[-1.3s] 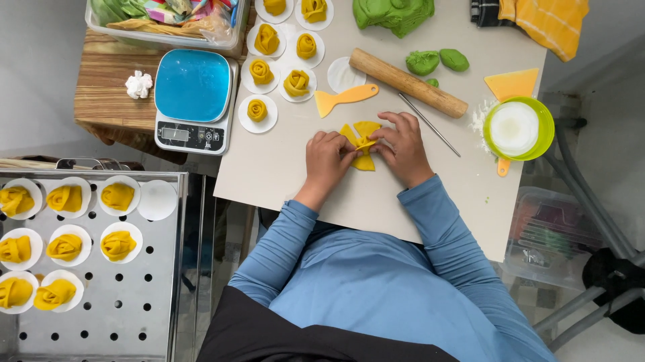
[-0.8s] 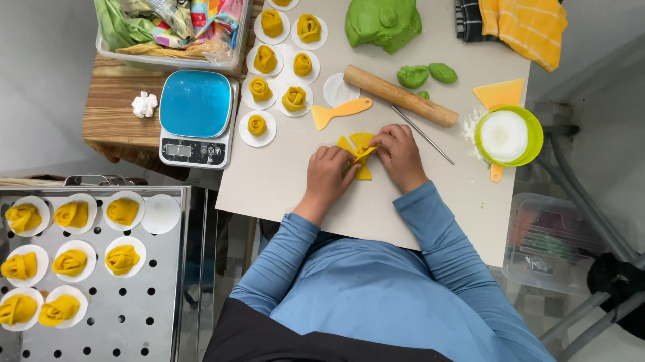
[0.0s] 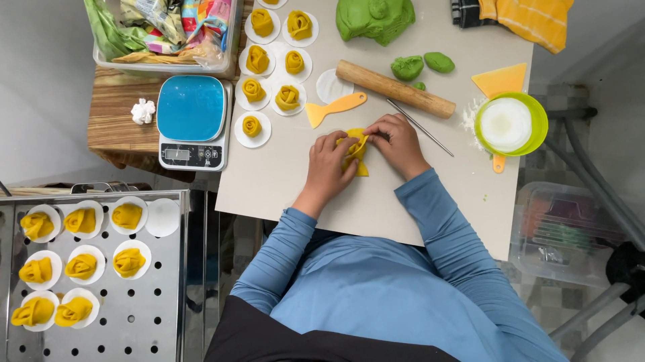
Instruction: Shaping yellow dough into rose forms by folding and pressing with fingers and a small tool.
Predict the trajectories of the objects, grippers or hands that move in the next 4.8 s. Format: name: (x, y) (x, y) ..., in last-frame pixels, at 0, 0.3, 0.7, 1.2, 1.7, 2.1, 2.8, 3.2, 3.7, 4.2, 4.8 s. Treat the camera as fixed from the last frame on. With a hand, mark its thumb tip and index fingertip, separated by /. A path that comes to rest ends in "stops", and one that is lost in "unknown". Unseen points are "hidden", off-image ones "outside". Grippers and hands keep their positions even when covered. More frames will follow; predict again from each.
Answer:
thin metal rod: (420, 128) (420, 128) (420, 128) (420, 128) (420, 128) (419, 126) (416, 126) (411, 135) (403, 133) (380, 133) (375, 140)
left hand: (354, 161)/(356, 141) (354, 161)/(357, 141) (354, 161)/(355, 143) (359, 165)/(353, 144) (359, 161)/(349, 124) (366, 167)/(362, 139) (366, 167)/(358, 137) (367, 166)/(359, 134) (336, 131)/(336, 122) (337, 130)/(341, 123) (344, 139)/(342, 139)
right hand: (365, 139)/(368, 135) (363, 138)/(367, 133) (360, 139)/(369, 123) (362, 137)/(369, 124) (402, 137)/(407, 130) (403, 137)/(408, 130) (411, 135)/(420, 128) (410, 134)/(418, 141) (401, 135)/(413, 139) (380, 135)/(388, 134) (378, 139)/(384, 139)

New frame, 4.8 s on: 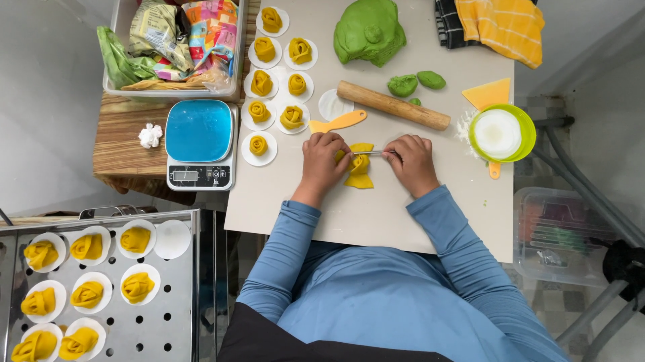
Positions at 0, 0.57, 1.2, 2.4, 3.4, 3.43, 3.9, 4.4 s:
thin metal rod: (379, 153) (376, 151) (374, 144) (384, 143) (382, 134) (382, 134) (387, 144) (387, 140)
left hand: (350, 154)/(347, 153) (349, 153)/(344, 153) (349, 144)/(339, 148) (349, 153)/(344, 153) (349, 131)/(339, 135) (350, 131)/(339, 135) (350, 144)/(343, 143) (349, 139)/(342, 141)
right hand: (381, 152)/(387, 152) (383, 151)/(392, 151) (378, 139)/(396, 141) (387, 153)/(382, 140) (379, 148)/(371, 125) (379, 148)/(371, 126) (382, 165)/(374, 142) (380, 158)/(374, 135)

